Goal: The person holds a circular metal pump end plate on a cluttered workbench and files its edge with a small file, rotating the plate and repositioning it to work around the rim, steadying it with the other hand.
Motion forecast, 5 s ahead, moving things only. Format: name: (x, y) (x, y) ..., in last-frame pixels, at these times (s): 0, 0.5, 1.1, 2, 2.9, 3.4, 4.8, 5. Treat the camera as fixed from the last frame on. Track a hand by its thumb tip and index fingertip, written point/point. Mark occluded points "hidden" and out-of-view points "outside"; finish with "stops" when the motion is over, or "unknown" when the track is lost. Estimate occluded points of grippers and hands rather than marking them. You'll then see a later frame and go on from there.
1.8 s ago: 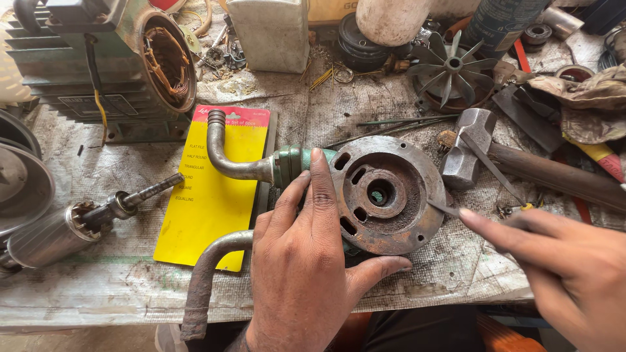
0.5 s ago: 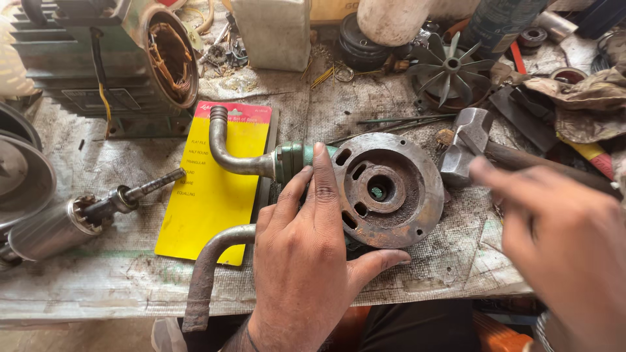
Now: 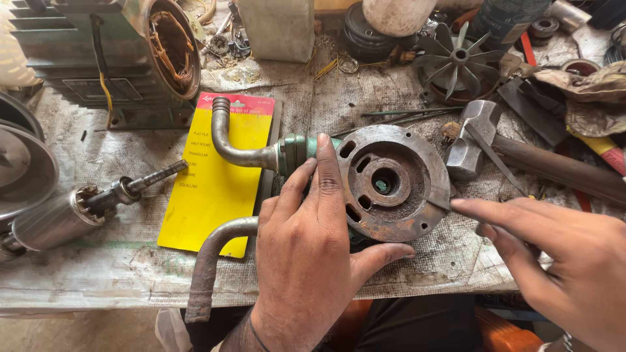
small needle file with black and yellow handle: (509, 235) (484, 222) (527, 216) (528, 216) (501, 241) (506, 252) (522, 245) (524, 248)
right hand: (498, 233)/(466, 199) (485, 231)/(453, 196) (520, 221)/(495, 189) (534, 220)/(506, 192) (491, 250)/(456, 207) (483, 254)/(451, 215) (500, 241)/(472, 208) (494, 237)/(468, 205)

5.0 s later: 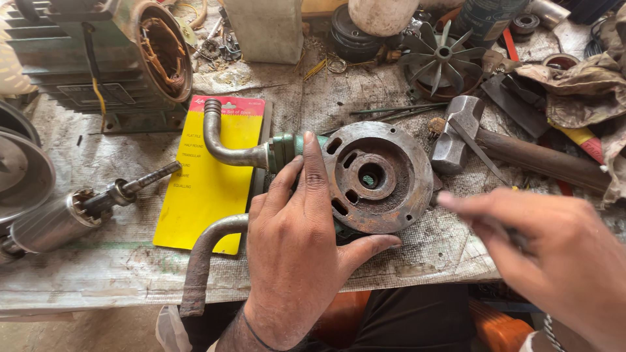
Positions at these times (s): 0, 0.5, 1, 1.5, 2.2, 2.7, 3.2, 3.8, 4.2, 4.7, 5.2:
green pump housing with round metal end plate and two bent pipes: (365, 177) (365, 176) (365, 186) (362, 191) (361, 195) stops
small needle file with black and yellow handle: (499, 228) (491, 218) (494, 225) (489, 234) (486, 238) (488, 234) (494, 232) (502, 239) (504, 239) (497, 229) (488, 238)
left hand: (392, 249)/(301, 135) (391, 247)/(304, 137) (390, 258)/(303, 145) (389, 264)/(301, 150) (389, 266)/(302, 143) stops
right hand: (472, 220)/(446, 190) (474, 217)/(450, 186) (475, 229)/(442, 191) (463, 229)/(435, 199) (452, 228)/(434, 198) (450, 228)/(429, 195) (456, 228)/(439, 198) (461, 228)/(446, 199) (461, 225)/(446, 198) (450, 216)/(437, 188) (445, 234)/(428, 206)

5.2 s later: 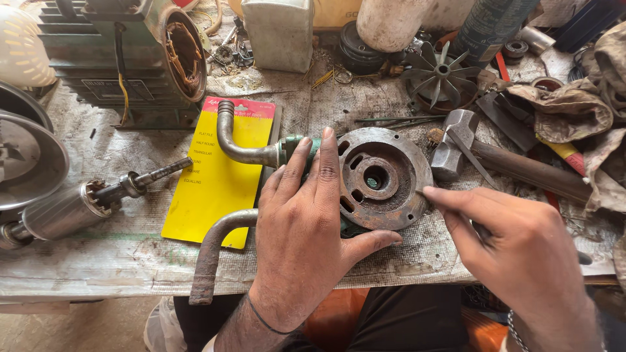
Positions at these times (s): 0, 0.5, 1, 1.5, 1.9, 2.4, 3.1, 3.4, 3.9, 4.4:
small needle file with black and yellow handle: (483, 223) (481, 226) (478, 233) (484, 244) (488, 236) (483, 243) (490, 238) (481, 251) (489, 243) (497, 236)
right hand: (445, 220)/(430, 195) (449, 218)/(428, 189) (447, 225)/(423, 194) (452, 225)/(431, 202) (447, 226)/(425, 197) (452, 230)/(430, 203) (459, 233)/(436, 203) (452, 234)/(430, 208) (456, 231)/(433, 200) (461, 229)/(441, 206)

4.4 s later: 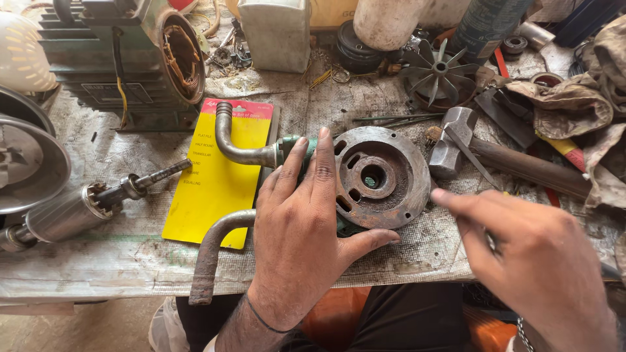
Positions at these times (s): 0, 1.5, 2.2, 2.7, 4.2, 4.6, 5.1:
small needle file with black and yellow handle: (492, 232) (493, 220) (489, 210) (496, 204) (498, 189) stops
right hand: (457, 225)/(436, 202) (462, 220)/(441, 195) (460, 201)/(440, 174) (466, 203)/(444, 176) (465, 190)/(446, 172) (464, 188)/(441, 169) (466, 187)/(443, 167)

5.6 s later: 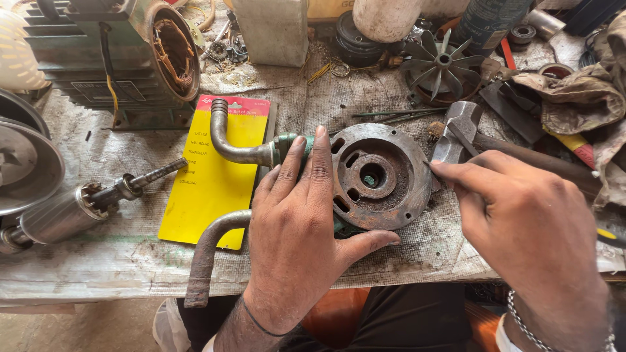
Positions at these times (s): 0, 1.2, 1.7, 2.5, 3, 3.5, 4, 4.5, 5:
small needle file with black and yellow handle: (494, 194) (479, 183) (481, 180) (479, 181) (480, 185) (485, 202) (487, 194) (485, 187) (485, 188)
left hand: (391, 245)/(316, 134) (390, 246)/(315, 134) (392, 247)/(315, 135) (391, 248)/(313, 135) (423, 243)/(314, 135) (416, 238)/(317, 137) (410, 242)/(330, 147) (410, 240)/(330, 145) (410, 238)/(335, 145)
right hand: (464, 189)/(441, 168) (456, 186)/(428, 159) (462, 178)/(427, 154) (459, 183)/(426, 153) (459, 183)/(425, 151) (460, 196)/(424, 165) (463, 189)/(430, 159) (461, 180)/(424, 151) (460, 180)/(421, 154)

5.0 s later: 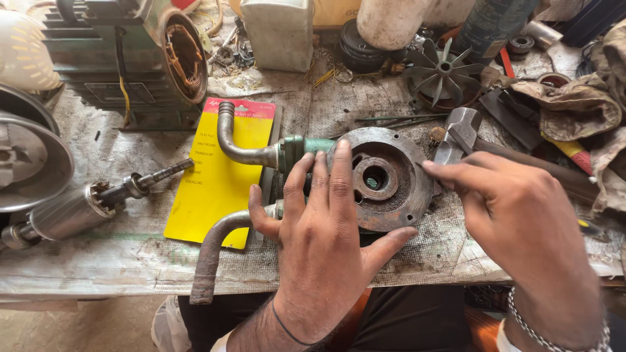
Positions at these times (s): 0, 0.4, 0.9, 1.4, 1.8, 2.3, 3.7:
green pump housing with round metal end plate and two bent pipes: (369, 179) (366, 179) (359, 189) stops
small needle file with black and yellow handle: (486, 189) (475, 178) (481, 199) (478, 186) (488, 196) (480, 176) (478, 159)
left hand: (413, 236)/(342, 144) (399, 238)/(389, 208) (378, 243)/(379, 232) (400, 266)/(384, 230) (401, 255)/(386, 230) (403, 258)/(384, 227) (418, 266)/(406, 218)
right hand: (462, 181)/(424, 155) (462, 183)/(427, 155) (462, 203)/(431, 177) (464, 192)/(429, 170) (463, 196)/(427, 172) (458, 176)/(428, 156) (461, 175)/(428, 160)

